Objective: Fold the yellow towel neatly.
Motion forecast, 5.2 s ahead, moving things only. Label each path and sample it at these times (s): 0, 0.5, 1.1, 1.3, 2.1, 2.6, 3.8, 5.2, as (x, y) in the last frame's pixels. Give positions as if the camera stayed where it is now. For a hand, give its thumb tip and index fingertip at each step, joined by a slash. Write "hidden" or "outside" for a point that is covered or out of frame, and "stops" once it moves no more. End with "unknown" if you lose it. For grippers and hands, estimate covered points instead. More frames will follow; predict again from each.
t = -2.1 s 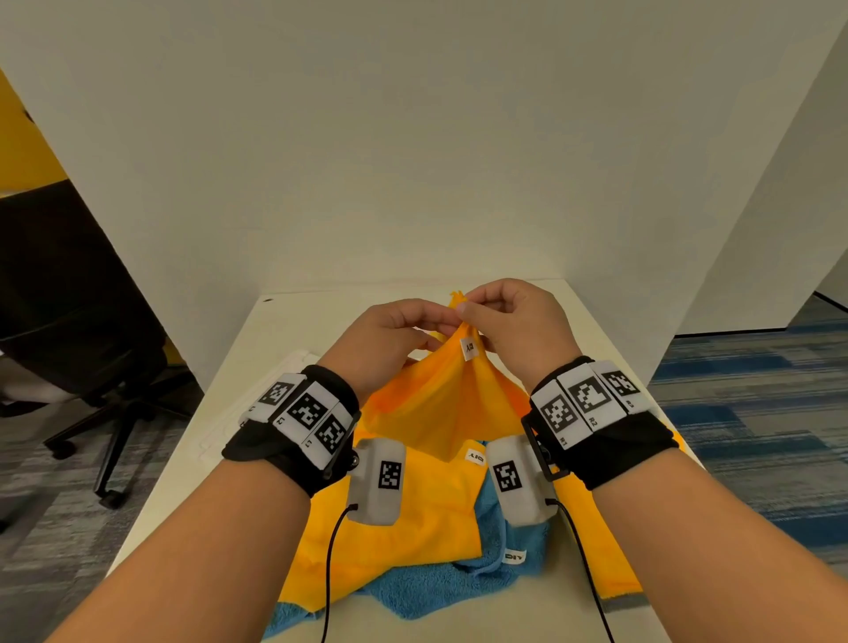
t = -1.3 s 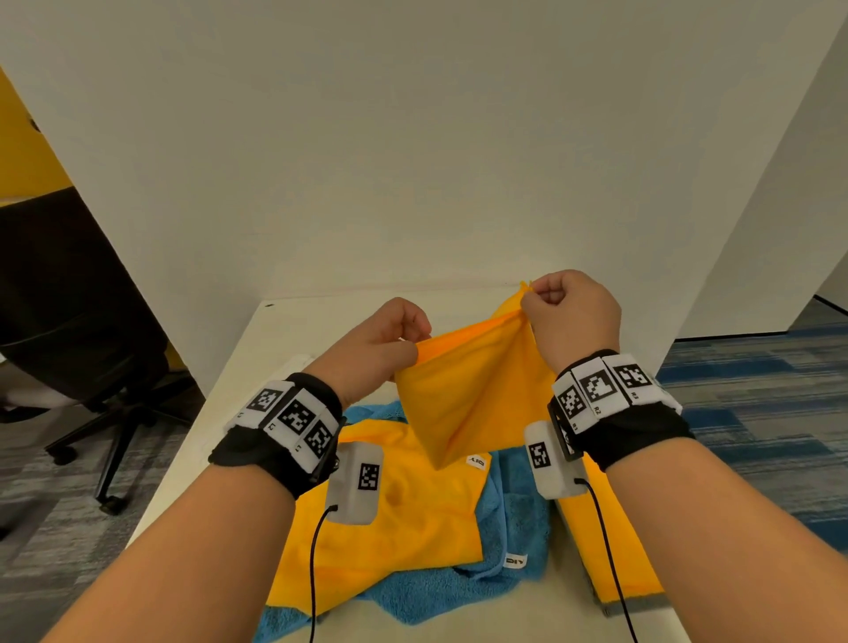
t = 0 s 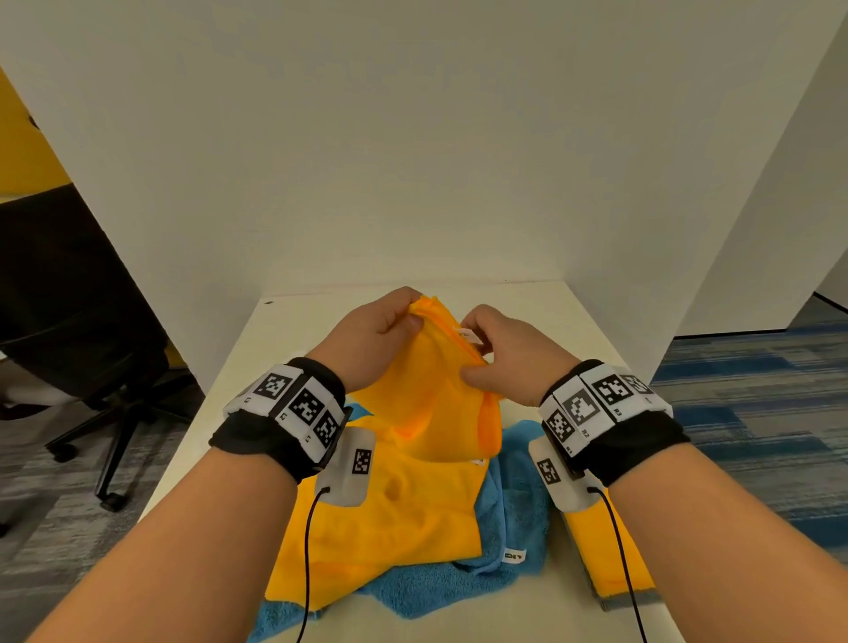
yellow towel: (431, 384) (416, 360) (432, 315) (424, 306) (383, 324) (378, 325) (420, 383) (456, 316)
left hand: (416, 309)/(429, 312) (367, 273)/(381, 281) (360, 230)/(379, 234) (341, 226)/(359, 231) (304, 243)/(322, 244) (298, 246)/(311, 245) (430, 333)/(429, 307) (401, 320)/(411, 330)
right hand: (460, 368)/(458, 338) (468, 350)/(478, 314) (442, 388)/(459, 363) (461, 384)/(469, 380) (460, 404)/(445, 384) (439, 376)/(430, 355) (448, 311)/(460, 328) (520, 226)/(523, 245)

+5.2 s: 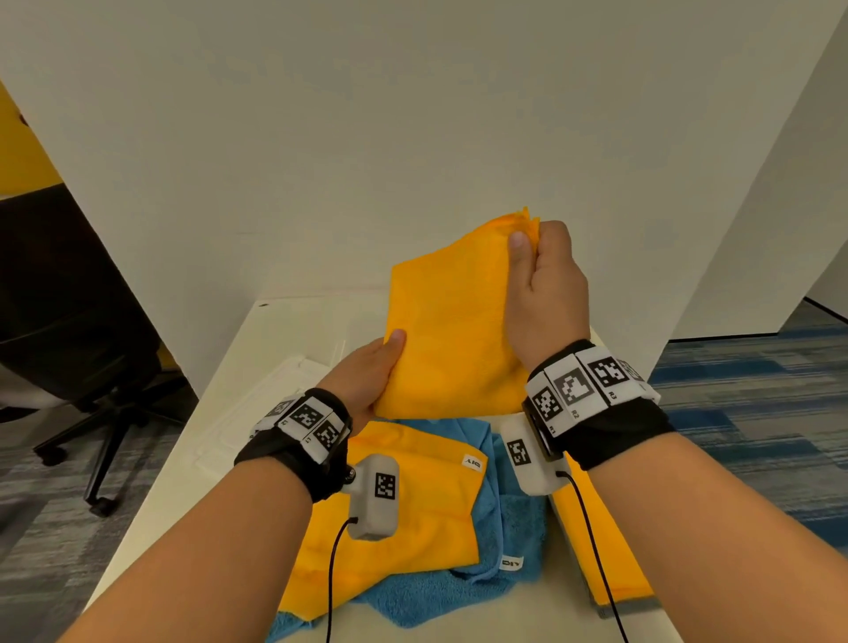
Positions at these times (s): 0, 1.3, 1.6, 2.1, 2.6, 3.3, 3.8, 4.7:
yellow towel: (454, 322) (500, 343) (490, 327) (480, 348) (481, 325) (496, 327) (494, 329) (484, 359)
left hand: (398, 326)/(409, 335) (416, 339)/(420, 317) (383, 348)/(387, 334) (392, 332)/(394, 329) (356, 343)/(372, 326) (377, 336)/(376, 326) (370, 335)/(372, 332) (474, 341)/(463, 338)
right hand: (520, 233)/(523, 252) (582, 244)/(576, 259) (583, 238)/(575, 251) (559, 246)/(553, 260) (597, 252)/(592, 264) (608, 255)/(605, 266) (595, 255)/(590, 268) (510, 267)/(516, 288)

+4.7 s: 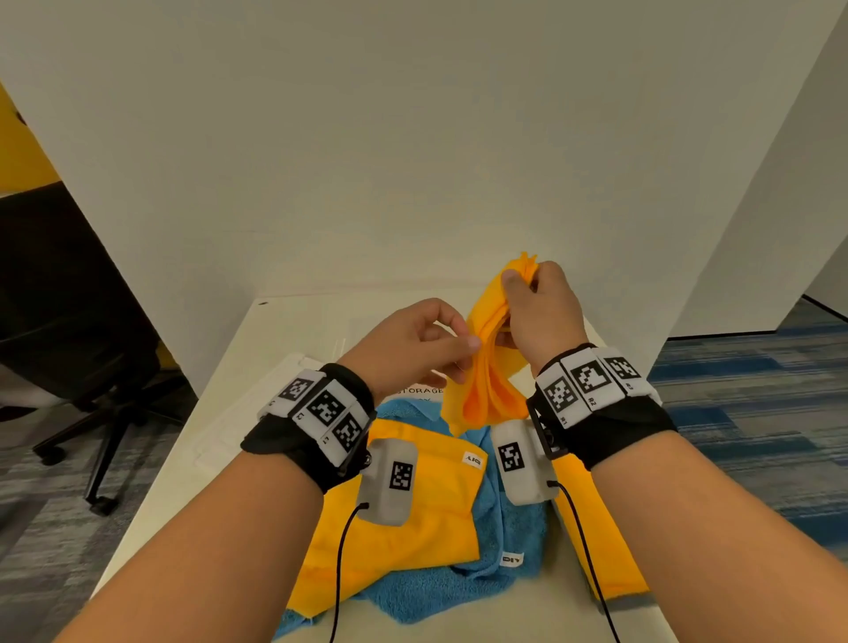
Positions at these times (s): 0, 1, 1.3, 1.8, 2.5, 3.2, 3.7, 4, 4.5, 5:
yellow towel: (485, 355) (447, 352) (444, 371) (456, 416) (577, 455) (641, 477) (644, 492) (644, 493) (653, 505) (645, 499)
left hand: (474, 338)/(464, 335) (372, 303)/(383, 299) (372, 305)/(382, 318) (430, 326)/(438, 330) (569, 438)/(562, 366) (591, 411)/(563, 412) (592, 474)/(574, 490) (597, 469)/(581, 488) (603, 521)/(586, 510) (589, 461)/(577, 477)
right hand: (511, 264)/(516, 285) (523, 273)/(521, 279) (529, 297)/(529, 303) (538, 399)/(539, 408) (597, 397)/(597, 390) (688, 429)/(685, 446) (682, 475)/(705, 488) (692, 484)/(706, 491) (692, 487)/(719, 497) (681, 466)/(699, 483)

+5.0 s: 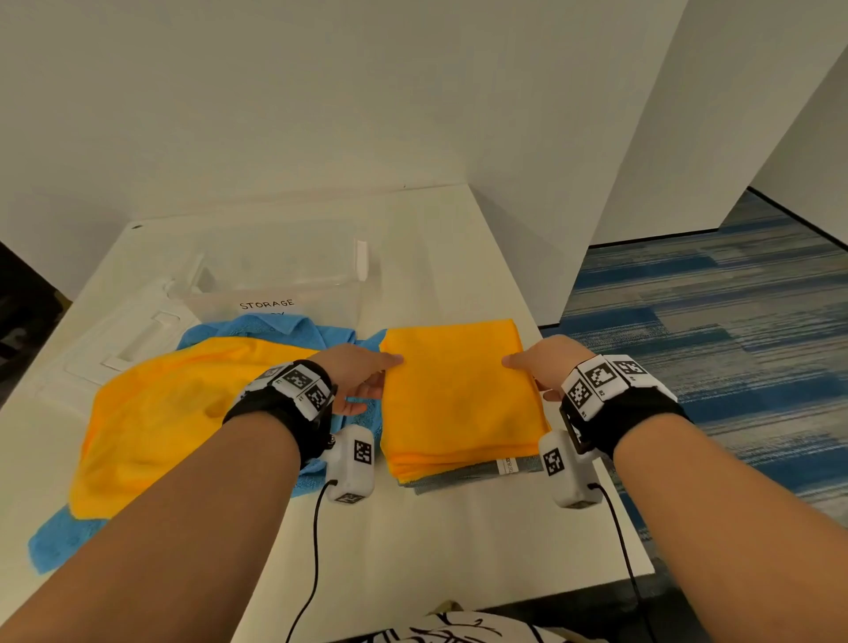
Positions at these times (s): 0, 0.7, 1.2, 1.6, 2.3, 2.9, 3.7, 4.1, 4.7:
left hand: (405, 358)/(397, 374) (397, 338)/(382, 346) (390, 351)/(396, 326) (396, 328)/(394, 337) (409, 341)/(399, 347) (411, 390)/(397, 374) (425, 419)/(410, 351) (412, 453)/(397, 365) (399, 431)/(380, 359)
right hand: (501, 356)/(524, 371) (495, 342)/(488, 315) (493, 345)/(493, 312) (494, 326)/(511, 321) (489, 364)/(509, 363) (493, 357)/(512, 359) (465, 392)/(470, 347) (470, 445)/(496, 358) (481, 411)/(512, 385)

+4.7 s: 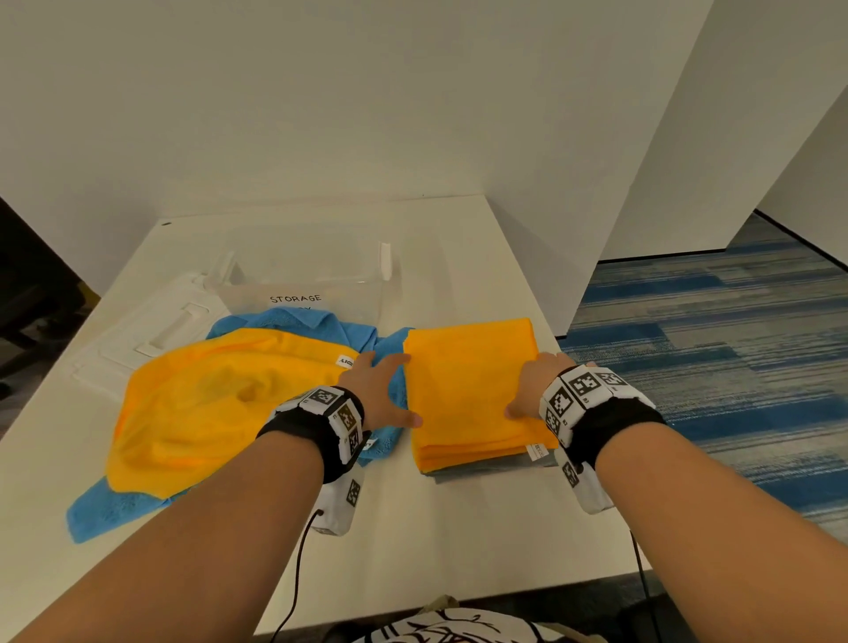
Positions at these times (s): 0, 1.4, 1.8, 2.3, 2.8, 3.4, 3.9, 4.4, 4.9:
yellow towel: (225, 400) (225, 400) (215, 396) (188, 392) (149, 367) (69, 290) (104, 221) (198, 266) (239, 298)
left hand: (421, 421)/(403, 353) (223, 405)/(230, 389) (223, 409)/(232, 390) (210, 346)/(215, 337) (181, 256)/(196, 270) outside/(3, 106) outside (36, 124)/(46, 157) (230, 175)/(235, 192)
right hand: (500, 405)/(529, 382) (293, 380)/(339, 363) (304, 360)/(325, 350) (273, 323)/(278, 304) (196, 261)/(193, 227) (215, 242)/(230, 260) (321, 161)/(336, 202) (375, 145)/(384, 175) (307, 182)/(300, 178)

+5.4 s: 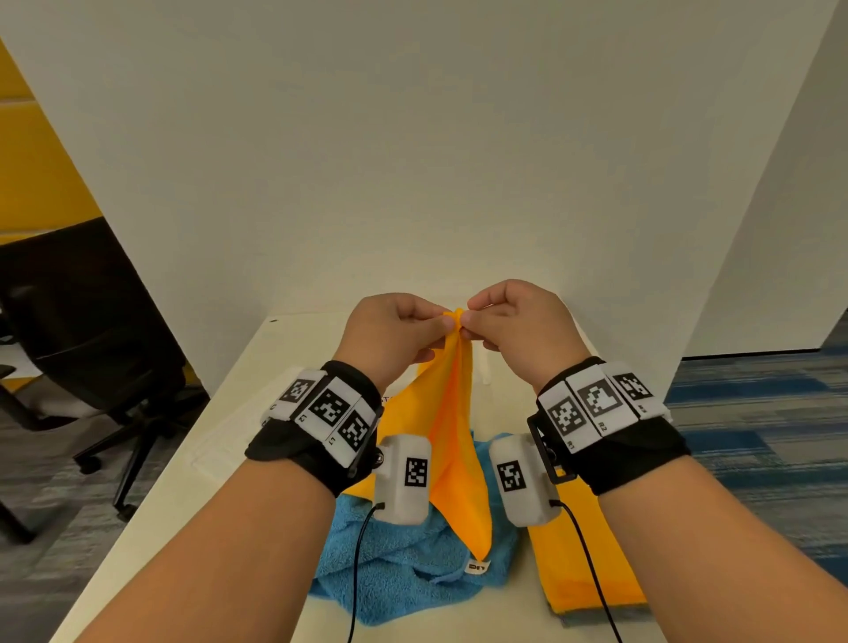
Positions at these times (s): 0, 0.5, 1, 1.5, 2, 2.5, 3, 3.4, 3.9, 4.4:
yellow towel: (440, 427) (443, 422) (410, 393) (383, 376) (369, 369) (362, 354) (344, 358) (361, 359) (349, 345) (356, 323)
left hand: (446, 318)/(450, 319) (443, 316)/(447, 294) (425, 278)/(430, 274) (414, 258)/(419, 256) (396, 236)/(400, 229) (351, 208)/(356, 198) (257, 225)/(263, 223) (237, 250)/(247, 250) (287, 190)/(296, 193) (291, 177)/(302, 184)
right hand: (462, 312)/(468, 305) (461, 314)/(461, 294) (435, 314)/(440, 306) (413, 311)/(415, 319) (390, 353)/(398, 365) (385, 405)/(402, 412) (458, 417)/(477, 426) (502, 366)/(506, 384) (442, 429)/(457, 402) (429, 429)/(473, 361)

